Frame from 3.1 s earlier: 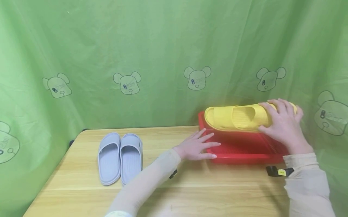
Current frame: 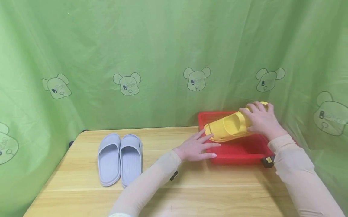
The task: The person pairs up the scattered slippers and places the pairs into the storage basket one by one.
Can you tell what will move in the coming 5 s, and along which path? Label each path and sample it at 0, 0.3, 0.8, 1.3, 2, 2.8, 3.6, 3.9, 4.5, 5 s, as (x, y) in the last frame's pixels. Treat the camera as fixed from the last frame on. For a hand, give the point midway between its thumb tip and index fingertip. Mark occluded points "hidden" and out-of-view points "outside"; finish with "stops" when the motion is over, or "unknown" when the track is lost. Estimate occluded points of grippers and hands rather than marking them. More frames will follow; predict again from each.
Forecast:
right hand: (252, 119) (252, 118) (245, 119) (243, 116) (243, 114) (244, 113) stops

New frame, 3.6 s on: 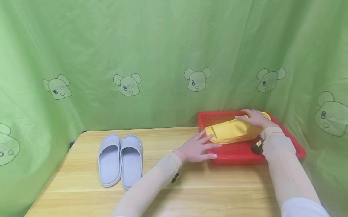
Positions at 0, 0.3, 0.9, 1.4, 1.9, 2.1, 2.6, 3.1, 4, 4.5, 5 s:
right hand: (246, 114) (247, 115) (247, 115) (248, 113) (249, 109) (249, 107) (249, 105) (249, 103) (254, 111) (254, 120) (248, 128)

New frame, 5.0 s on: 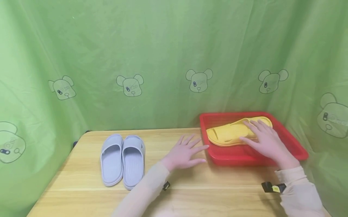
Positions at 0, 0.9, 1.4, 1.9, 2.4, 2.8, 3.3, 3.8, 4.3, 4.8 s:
left hand: (214, 152) (179, 148) (159, 137) (137, 132) (127, 132) (122, 134) (118, 136) (118, 138) stops
right hand: (249, 129) (230, 143) (215, 151) (201, 155) (187, 157) (177, 158) (167, 159) (158, 156) (153, 154) (148, 153)

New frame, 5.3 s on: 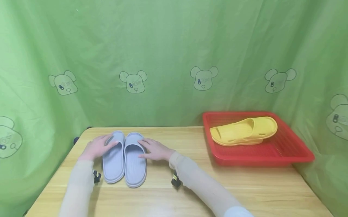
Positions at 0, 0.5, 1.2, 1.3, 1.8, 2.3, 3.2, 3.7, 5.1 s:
lavender-gray slipper: (114, 157) (114, 157) (114, 157) (115, 158) (116, 160) (115, 160) (117, 149) (117, 148) (114, 143)
lavender-gray slipper: (135, 160) (135, 160) (136, 160) (137, 160) (138, 162) (140, 162) (144, 154) (148, 150) (159, 139)
left hand: (125, 136) (127, 136) (128, 136) (128, 136) (129, 137) (128, 137) (125, 130) (122, 128) (115, 129)
right hand: (147, 147) (146, 139) (142, 138) (142, 138) (143, 139) (144, 139) (149, 133) (155, 130) (176, 122)

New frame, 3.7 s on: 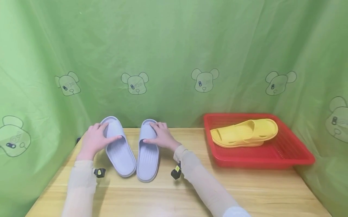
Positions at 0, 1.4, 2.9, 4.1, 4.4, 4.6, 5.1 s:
lavender-gray slipper: (118, 148) (115, 144) (123, 138) (127, 139) (128, 136) (128, 135) (130, 135)
lavender-gray slipper: (148, 151) (160, 140) (163, 133) stops
left hand: (123, 129) (116, 129) (123, 131) (127, 130) (128, 129) (129, 129) (132, 130)
right hand: (156, 131) (177, 124) (184, 124) (182, 126) stops

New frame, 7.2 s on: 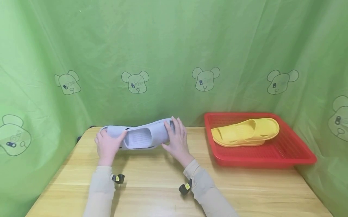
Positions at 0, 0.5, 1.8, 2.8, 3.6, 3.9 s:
right hand: (172, 133) (169, 136) (169, 136) (165, 139) stops

